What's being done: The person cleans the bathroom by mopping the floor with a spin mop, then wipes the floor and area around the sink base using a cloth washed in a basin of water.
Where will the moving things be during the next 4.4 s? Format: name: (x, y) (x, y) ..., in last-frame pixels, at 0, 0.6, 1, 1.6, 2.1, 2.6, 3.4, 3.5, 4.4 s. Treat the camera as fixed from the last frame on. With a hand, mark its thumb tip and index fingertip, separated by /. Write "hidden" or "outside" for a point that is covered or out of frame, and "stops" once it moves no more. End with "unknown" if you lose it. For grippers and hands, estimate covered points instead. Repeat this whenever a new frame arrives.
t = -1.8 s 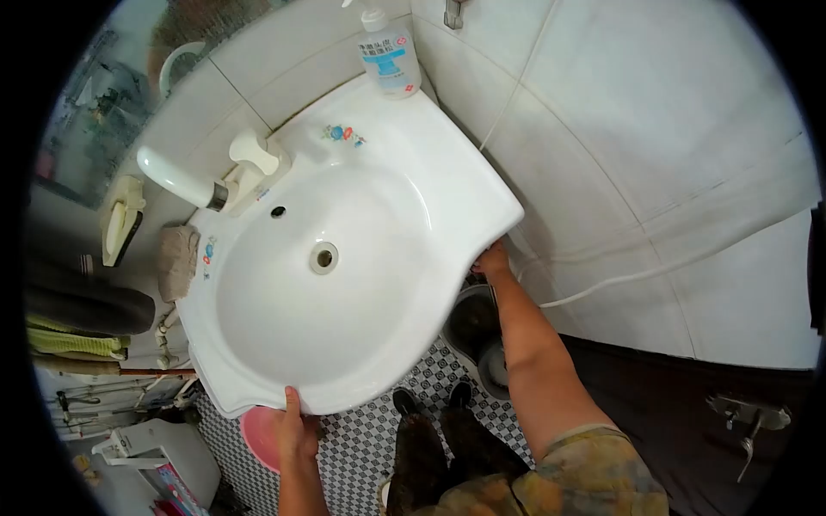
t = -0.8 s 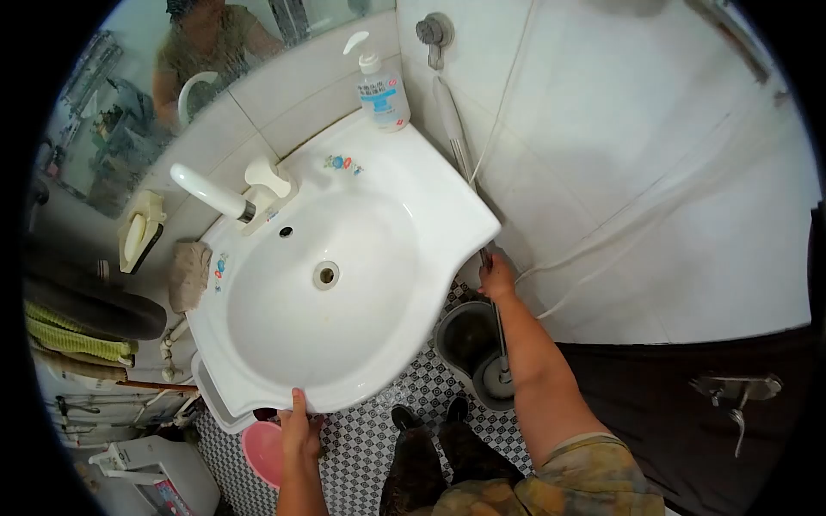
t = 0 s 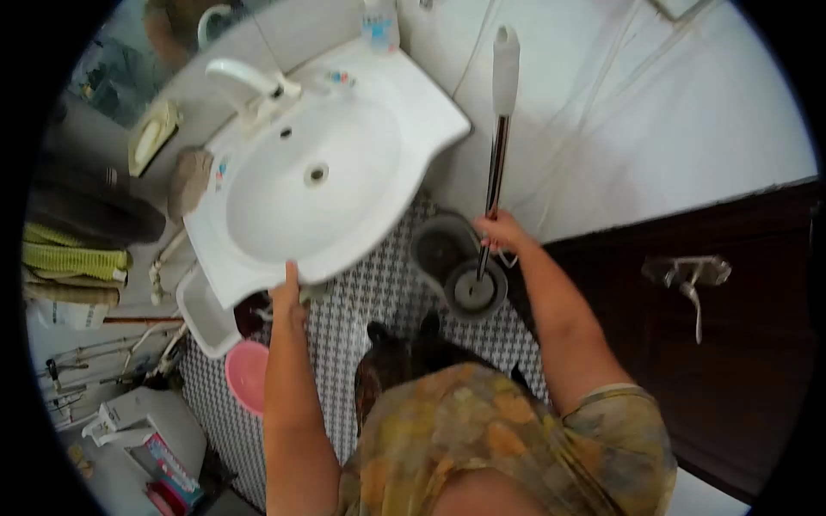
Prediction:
spin mop with steel handle: (492, 213) (475, 273) (518, 306) (565, 367) (579, 398) (559, 393) (553, 389) (550, 386) (499, 342)
left hand: (293, 262)/(286, 270) (294, 257)/(281, 281) (293, 256)/(289, 276) (337, 308)/(340, 310) (480, 361)/(475, 364) (541, 357)/(538, 366) (532, 354)/(531, 356) (534, 355)/(533, 357) (486, 307)/(487, 310)
right hand: (477, 222)/(481, 223) (459, 290)/(466, 286) (501, 302)/(505, 301) (577, 362)/(572, 358) (594, 398)/(586, 394) (580, 399)/(571, 392) (550, 398)/(560, 380) (551, 397)/(562, 377) (529, 418)/(532, 403)

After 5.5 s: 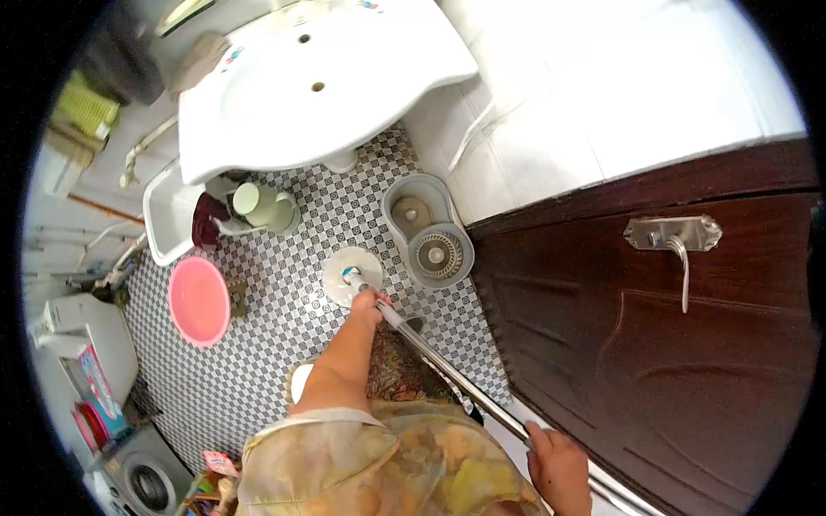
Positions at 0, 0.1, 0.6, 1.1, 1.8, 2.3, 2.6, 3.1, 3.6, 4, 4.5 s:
spin mop with steel handle: (413, 338) (408, 331) (386, 258) (340, 275) (389, 393) (394, 388) (385, 401) (352, 493) outside outside outside
left hand: (375, 289)/(375, 291) (357, 292)/(357, 292) (301, 319)/(304, 313) (308, 409)/(308, 407) (390, 481)/(389, 479) (391, 461)/(390, 459) (389, 476)/(388, 472) outside outside outside outside
right hand: (536, 451)/(533, 429) (526, 448)/(522, 424) (356, 474)/(307, 437) unknown

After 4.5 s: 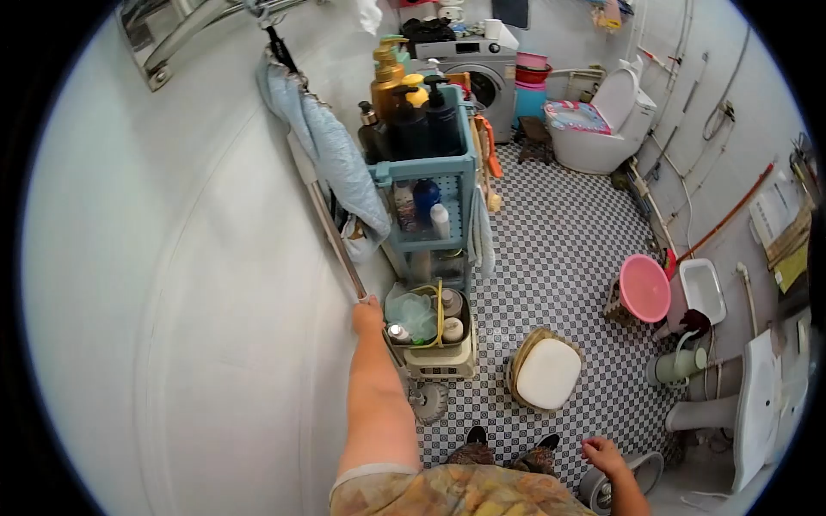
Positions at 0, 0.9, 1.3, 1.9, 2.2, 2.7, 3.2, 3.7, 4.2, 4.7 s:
spin mop with steel handle: (361, 292) (564, 401) (564, 401) (564, 401) (564, 401) (564, 401) (564, 401) (574, 421) (569, 422) (579, 425)
left hand: (373, 295)/(372, 310) (394, 316)/(369, 310) (438, 342)/(426, 329) (493, 392)/(485, 386) (519, 397)/(512, 393) (511, 423)/(508, 420) (540, 415)/(539, 412) (535, 423)/(537, 412) (531, 421)/(535, 412) (537, 427)/(543, 418)
right hand: (583, 446)/(581, 444) (590, 492)/(589, 491) (596, 513)/(594, 513) (591, 496)/(588, 494) (595, 499)/(593, 498) (589, 485)/(586, 484) (581, 469)/(576, 471) (599, 499)/(588, 495) stops

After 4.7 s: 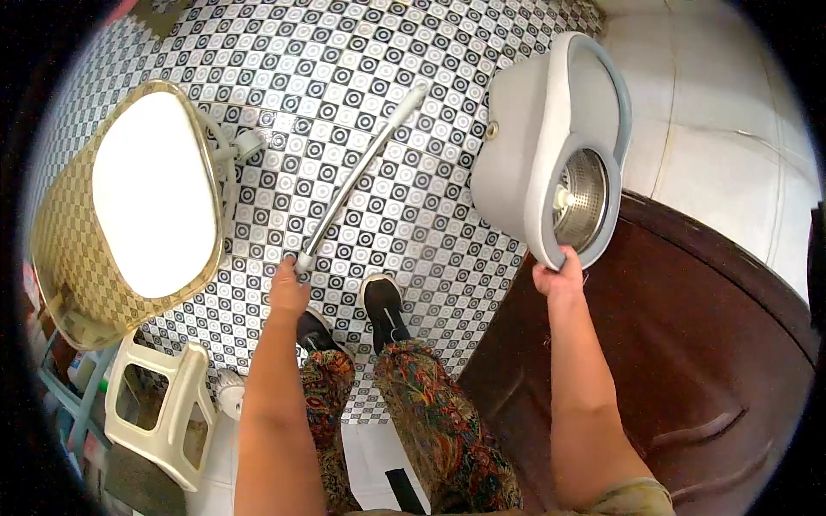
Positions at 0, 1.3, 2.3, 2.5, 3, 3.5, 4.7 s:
spin mop with steel handle: (316, 241) (152, 454) (138, 445) (135, 434) (137, 410) (143, 375) (172, 436)
gray spin mop bucket: (555, 152) (354, 357) (216, 381) (214, 373) (221, 366) (234, 349) (219, 354)
left hand: (305, 282)/(292, 259) (175, 461)/(165, 454) (158, 464)/(155, 464) (155, 456)/(153, 457) (153, 435)/(151, 435) (159, 401)/(153, 399) outside
right hand: (560, 243)/(554, 241) (555, 399)/(553, 375) (330, 385)/(333, 366) (318, 377)/(322, 357) (316, 364)/(320, 344) (312, 353)/(335, 324) outside/(596, 496)

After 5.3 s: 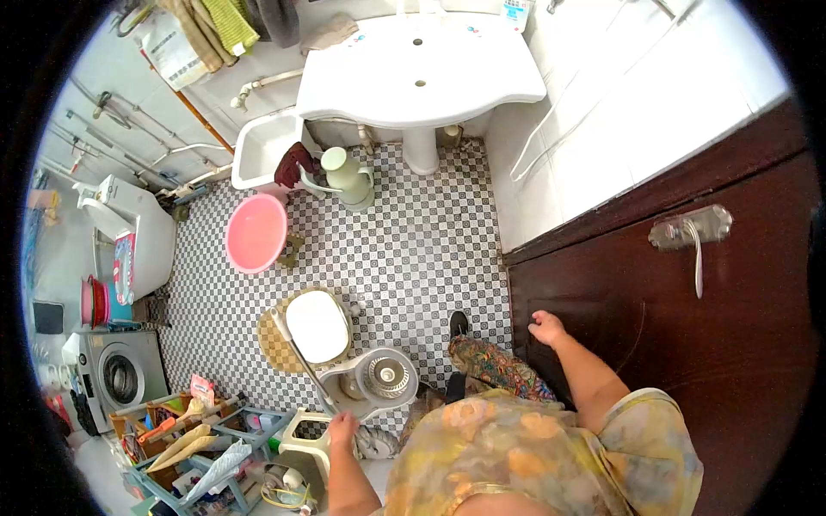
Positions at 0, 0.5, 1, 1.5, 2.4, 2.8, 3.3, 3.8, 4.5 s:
dark red cloth: (294, 164) (294, 164) (294, 164) (294, 164) (275, 163) (310, 190) (398, 191) (394, 180) (390, 209)
left hand: (349, 412)/(350, 413) (354, 377)/(356, 375) (319, 338)/(320, 335) (321, 281)/(322, 280) (339, 277)/(341, 276) (320, 254)/(322, 252) (337, 271)/(339, 268) (338, 222)/(338, 219) (379, 204)/(385, 201)
right hand: (529, 328)/(535, 316) (512, 265)/(515, 251) (432, 225)/(431, 212) (296, 169)/(302, 161) (273, 151)/(274, 145) (311, 172)/(311, 165) (403, 176)/(406, 172) (390, 167)/(391, 168) (389, 202)/(391, 207)

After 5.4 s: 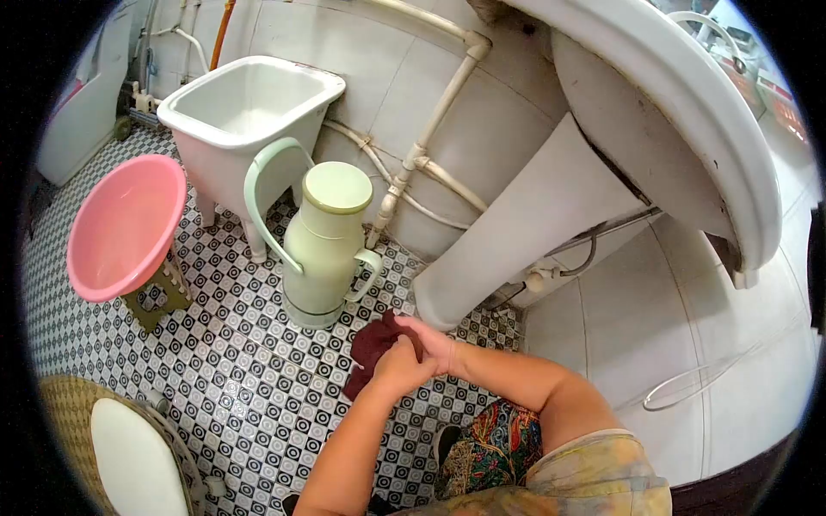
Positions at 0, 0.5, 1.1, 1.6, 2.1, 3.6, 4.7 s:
dark red cloth: (376, 348) (456, 296) (556, 77) (675, 226) (505, 71) (603, 255) (678, 321)
left hand: (432, 360)/(407, 349) (372, 307)/(378, 310) (363, 295)/(369, 294) (303, 284)/(312, 282) (297, 282)/(304, 279) (169, 273)/(172, 266) (212, 263)/(217, 262)
right hand: (398, 316)/(377, 335) (476, 265)/(450, 266) (558, 90)/(573, 88) (714, 248)/(704, 209) (539, 79)/(541, 67) (691, 224)/(670, 205) (703, 308)/(708, 303)

